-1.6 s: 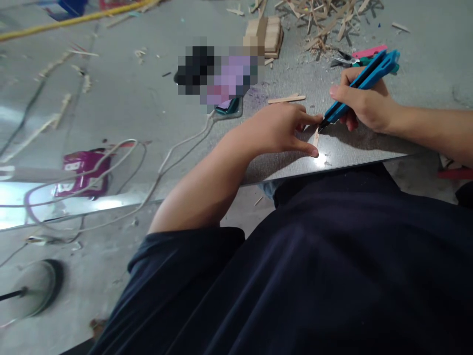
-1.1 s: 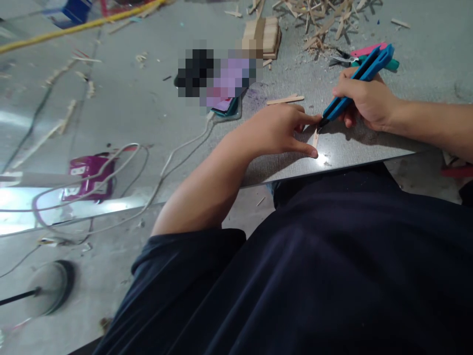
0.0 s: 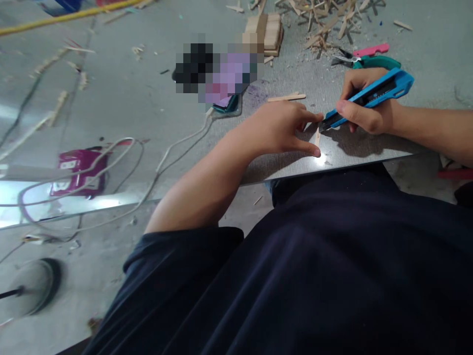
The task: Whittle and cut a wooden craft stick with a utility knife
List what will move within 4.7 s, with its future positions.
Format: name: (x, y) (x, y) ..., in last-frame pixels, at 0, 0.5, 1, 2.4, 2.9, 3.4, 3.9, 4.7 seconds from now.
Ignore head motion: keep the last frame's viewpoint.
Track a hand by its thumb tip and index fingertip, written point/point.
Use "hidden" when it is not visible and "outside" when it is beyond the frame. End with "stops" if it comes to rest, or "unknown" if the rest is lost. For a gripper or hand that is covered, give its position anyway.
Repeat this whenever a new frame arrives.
blue utility knife: (367, 98) (369, 98) (374, 101) (371, 91) (367, 83) (371, 88) (371, 107) (372, 103)
left hand: (323, 153)/(318, 132) (328, 150)/(311, 137) (333, 149)/(314, 138) (331, 150)/(311, 142) stops
right hand: (327, 111)/(346, 112) (321, 110)/(348, 114) (328, 119)/(349, 116) (325, 95)/(351, 108) (325, 79)/(354, 103) (323, 101)/(350, 108) (332, 121)/(349, 117) (333, 118)/(351, 114)

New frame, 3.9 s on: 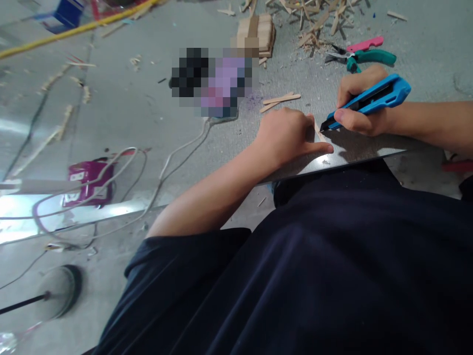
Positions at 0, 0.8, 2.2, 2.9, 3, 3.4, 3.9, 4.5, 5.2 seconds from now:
blue utility knife: (367, 103) (367, 98) (367, 102) (365, 96) (365, 89) (357, 73) (369, 104) (370, 92) (368, 89)
right hand: (327, 120)/(345, 114) (328, 116)/(346, 111) (334, 119)/(347, 114) (317, 115)/(346, 112) (314, 106)/(347, 111) (314, 76)/(348, 101) (330, 124)/(343, 117) (330, 110)/(347, 111) (324, 106)/(344, 107)

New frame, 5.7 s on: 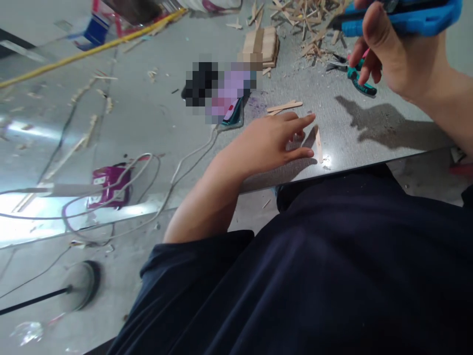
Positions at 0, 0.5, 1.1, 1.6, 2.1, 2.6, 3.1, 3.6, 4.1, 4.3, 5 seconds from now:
blue utility knife: (399, 20) (355, 90) (372, 151) (369, 155) (362, 130) (362, 134) (361, 139) (364, 131) (360, 121) (357, 115) (362, 124)
left hand: (311, 151)/(316, 117) (324, 169)/(330, 163) (316, 176)/(327, 172) (320, 176)/(320, 176) (321, 175)/(321, 176) (320, 174)/(322, 174) (322, 175)/(321, 176) (321, 174)/(320, 176) (322, 173)/(318, 179) (328, 174)/(315, 180) (326, 177)/(320, 182)
right hand: (357, 7)/(358, 11) (337, 107)/(325, 90) (363, 168)/(348, 166) (363, 176)/(345, 171) (339, 156)/(326, 153) (339, 158)/(329, 157) (343, 164)/(331, 159) (344, 160)/(333, 158) (337, 146)/(330, 149) (331, 138)/(327, 144) (337, 154)/(327, 152)

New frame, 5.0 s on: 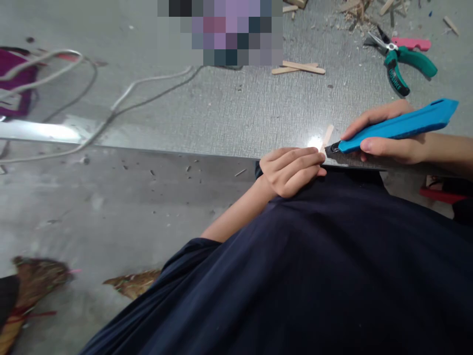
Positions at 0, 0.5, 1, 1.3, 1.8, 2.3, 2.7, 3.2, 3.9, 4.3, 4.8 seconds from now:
blue utility knife: (393, 127) (398, 131) (397, 126) (399, 139) (400, 131) (399, 129) (399, 145) (400, 137) (398, 132) (397, 139) (389, 155)
wooden craft stick: (327, 137) (333, 149) (332, 148) (331, 145) (332, 147) (333, 147) (331, 145) (333, 146) (333, 147) (332, 145) (330, 152)
right hand: (353, 150)/(339, 144) (353, 151)/(342, 150) (349, 143)/(343, 146) (355, 160)/(341, 151) (358, 152)/(343, 148) (355, 151)/(341, 148) (357, 166)/(345, 161) (362, 155)/(348, 152) (358, 155)/(343, 149) (356, 164)/(344, 155) (354, 160)/(343, 157)

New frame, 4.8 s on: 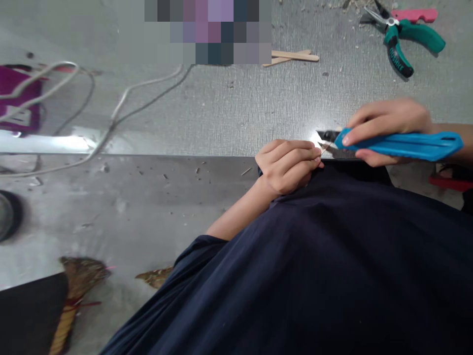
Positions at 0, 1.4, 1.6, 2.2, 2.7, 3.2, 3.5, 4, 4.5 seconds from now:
blue utility knife: (392, 143) (402, 122) (405, 126) (398, 132) (393, 135) (407, 120) (413, 103) (414, 99) (424, 86)
wooden craft stick: (329, 145) (326, 144) (330, 140) (329, 139) (329, 138) (329, 139) (321, 137) (317, 143) (318, 137)
left hand: (321, 161)/(318, 168) (322, 156)/(317, 163) (322, 161)/(317, 163) (318, 163)/(313, 163) (317, 162)/(317, 164) (320, 161)/(315, 161) (307, 141)/(306, 145) (298, 143)/(298, 148) (293, 128)/(298, 135)
right hand: (354, 151)/(342, 149) (358, 146)/(345, 142) (361, 152)/(348, 146) (358, 157)/(345, 154) (357, 162)/(342, 157) (358, 146)/(348, 141) (365, 122)/(353, 102) (363, 119)/(354, 93) (375, 103)/(386, 51)

